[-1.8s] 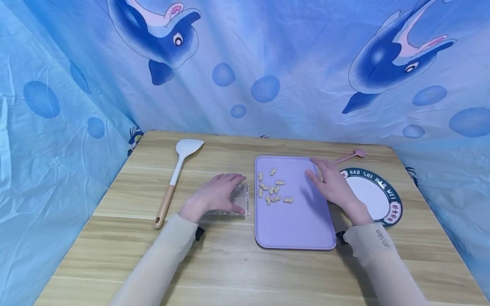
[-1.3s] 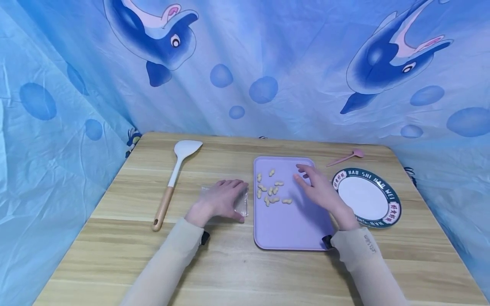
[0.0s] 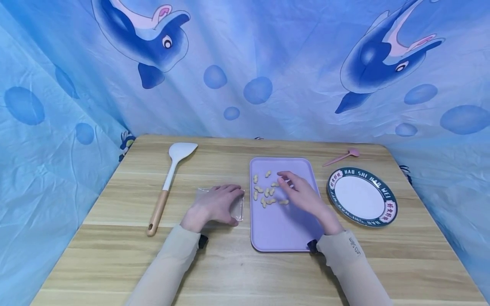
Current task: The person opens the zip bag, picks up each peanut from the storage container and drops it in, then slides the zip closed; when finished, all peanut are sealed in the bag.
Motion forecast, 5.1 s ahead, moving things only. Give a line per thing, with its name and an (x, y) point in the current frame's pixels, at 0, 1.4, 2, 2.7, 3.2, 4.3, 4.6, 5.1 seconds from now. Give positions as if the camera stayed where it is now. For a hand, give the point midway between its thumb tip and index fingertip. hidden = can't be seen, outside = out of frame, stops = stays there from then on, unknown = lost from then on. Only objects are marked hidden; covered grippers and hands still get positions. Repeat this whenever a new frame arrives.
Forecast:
clear plastic zip bag: (224, 205) (233, 200) (242, 201) (242, 199) (242, 195) (237, 204) stops
left hand: (236, 209) (248, 198) (254, 198) (254, 195) (242, 184) (252, 197) (250, 199) (248, 201)
right hand: (274, 177) (263, 187) (254, 197) (255, 198) (257, 195) (250, 203) stops

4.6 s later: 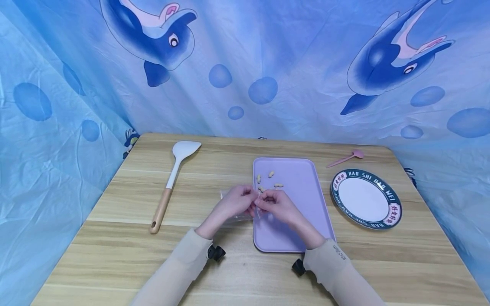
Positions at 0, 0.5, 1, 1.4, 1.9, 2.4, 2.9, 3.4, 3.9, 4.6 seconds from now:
left hand: (254, 199) (252, 202) (252, 205) (254, 204) (249, 200) (243, 202) (239, 203) (238, 201) (241, 203) (250, 197)
right hand: (253, 205) (253, 205) (252, 209) (253, 205) (258, 201) (261, 202) stops

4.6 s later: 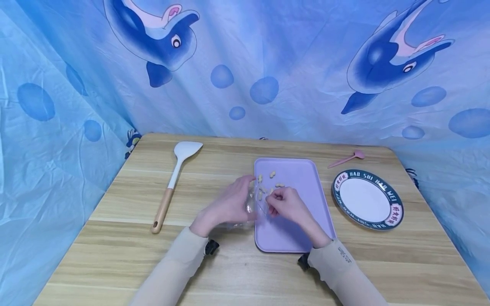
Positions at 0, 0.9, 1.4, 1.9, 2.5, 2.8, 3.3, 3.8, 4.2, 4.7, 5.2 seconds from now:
peanut in shell: hidden hidden hidden hidden (287, 203) (287, 203) (288, 203) (288, 203) (285, 199) (270, 201) (264, 208)
right hand: (264, 205) (262, 204) (265, 205) (270, 197) (285, 192) (283, 201) (286, 206) (286, 207) (283, 202) (266, 203) (262, 210)

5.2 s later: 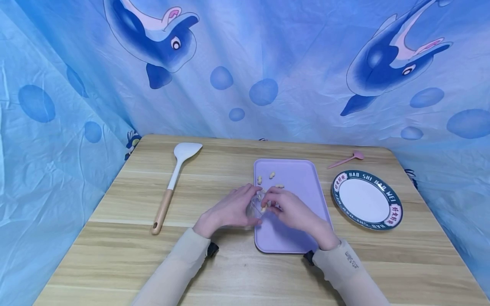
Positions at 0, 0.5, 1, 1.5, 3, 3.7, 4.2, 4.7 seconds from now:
peanut in shell: (279, 187) (279, 187) (279, 187) (279, 187) (280, 186) (273, 187) (265, 195) hidden
right hand: (261, 211) (261, 209) (266, 203) (282, 189) (277, 188) (267, 192) (261, 200) (258, 201)

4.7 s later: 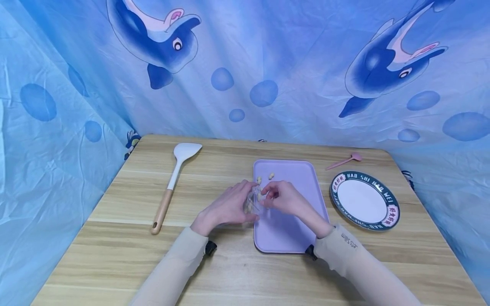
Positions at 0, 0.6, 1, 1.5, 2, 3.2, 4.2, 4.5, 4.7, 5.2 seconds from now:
peanut in shell: (271, 176) (271, 176) (271, 176) (272, 177) (271, 177) (272, 173) (259, 194) hidden hidden hidden
right hand: (258, 201) (264, 191) (269, 179) (269, 177) (267, 179) (268, 176) (254, 198) (253, 200) (253, 199) (259, 192)

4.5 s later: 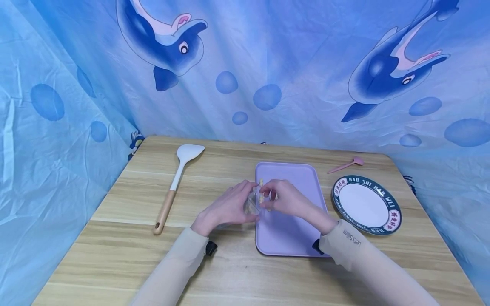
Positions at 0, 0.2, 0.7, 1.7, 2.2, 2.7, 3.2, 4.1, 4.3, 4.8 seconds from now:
peanut in shell: (277, 196) (277, 196) (277, 196) (277, 196) (277, 196) (277, 196) (278, 195) (270, 193) (265, 194) (260, 199)
right hand: (256, 202) (256, 202) (262, 194) (275, 194) (274, 198) (273, 198) (274, 198) (265, 196) (259, 198) (255, 204)

